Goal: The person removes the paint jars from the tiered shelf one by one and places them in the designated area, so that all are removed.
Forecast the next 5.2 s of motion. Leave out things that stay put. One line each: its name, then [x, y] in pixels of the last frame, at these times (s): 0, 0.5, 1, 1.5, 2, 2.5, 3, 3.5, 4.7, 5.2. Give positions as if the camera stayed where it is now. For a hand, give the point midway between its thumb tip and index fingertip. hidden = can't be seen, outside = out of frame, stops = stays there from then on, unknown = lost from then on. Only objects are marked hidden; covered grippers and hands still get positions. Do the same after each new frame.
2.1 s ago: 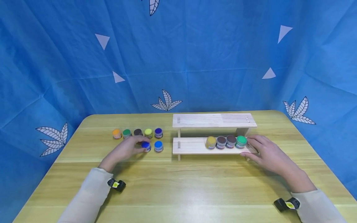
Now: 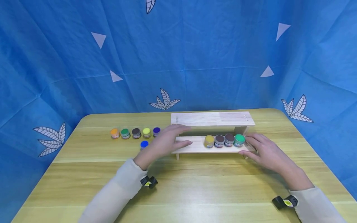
ochre yellow paint jar: [209, 141] [209, 141] [209, 141] [209, 140] [203, 143] [187, 144] [170, 145] [156, 144] [134, 141] [130, 141]
left hand: [193, 135] [205, 137] [212, 140] [214, 140] [208, 142] [192, 143] [176, 144] [163, 143] [140, 140] [136, 139]

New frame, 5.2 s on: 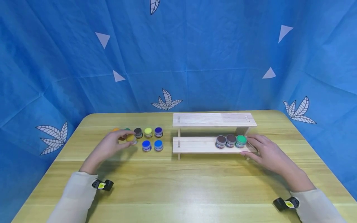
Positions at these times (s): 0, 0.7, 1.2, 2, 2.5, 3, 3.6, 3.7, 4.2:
ochre yellow paint jar: [132, 140] [135, 145] stops
left hand: [137, 138] [140, 143] [141, 144] [140, 145] [141, 141] [151, 138] [181, 134] [184, 134] [204, 136]

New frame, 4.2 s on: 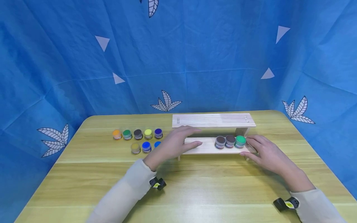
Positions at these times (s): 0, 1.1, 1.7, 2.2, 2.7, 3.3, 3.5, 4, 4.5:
dark brown paint jar: [220, 142] [221, 142] [218, 142] [208, 142] [190, 142] [170, 142] [161, 141] [143, 139] [132, 140]
left hand: [203, 136] [225, 141] [223, 141] [213, 140] [196, 140] [175, 140] [167, 139] [149, 137] [138, 138]

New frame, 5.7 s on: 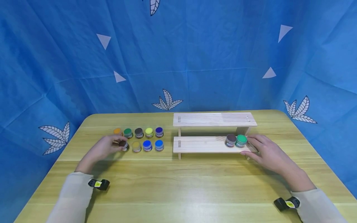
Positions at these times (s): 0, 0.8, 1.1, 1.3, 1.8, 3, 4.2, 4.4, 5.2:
reddish brown paint jar: [230, 141] [230, 141] [230, 141] [230, 141] [230, 141] [230, 141] [231, 140] [231, 139] [223, 140]
left hand: [128, 143] [130, 142] [131, 139] [134, 137] [151, 138] [202, 141] [235, 141] [235, 141] [228, 141]

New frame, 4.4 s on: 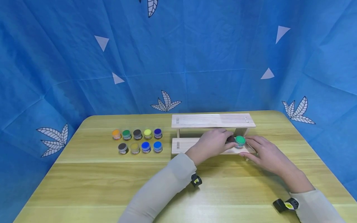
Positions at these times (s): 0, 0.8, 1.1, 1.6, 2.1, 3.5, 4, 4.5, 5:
reddish brown paint jar: [230, 140] [222, 141] [212, 142] [197, 142] [178, 141] [123, 138] [115, 140] [109, 141] [109, 145]
left hand: [234, 142] [226, 142] [217, 142] [202, 142] [183, 140] [130, 136] [121, 136] [115, 137] [115, 142]

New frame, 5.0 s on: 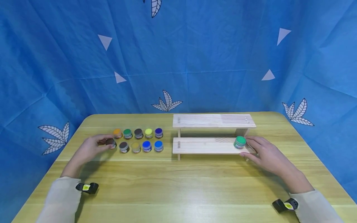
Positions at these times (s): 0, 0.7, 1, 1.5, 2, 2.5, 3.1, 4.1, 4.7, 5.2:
left hand: [116, 141] [118, 144] [118, 144] [121, 139] [138, 135] [163, 135] [192, 136] [229, 138] [242, 140] [244, 142]

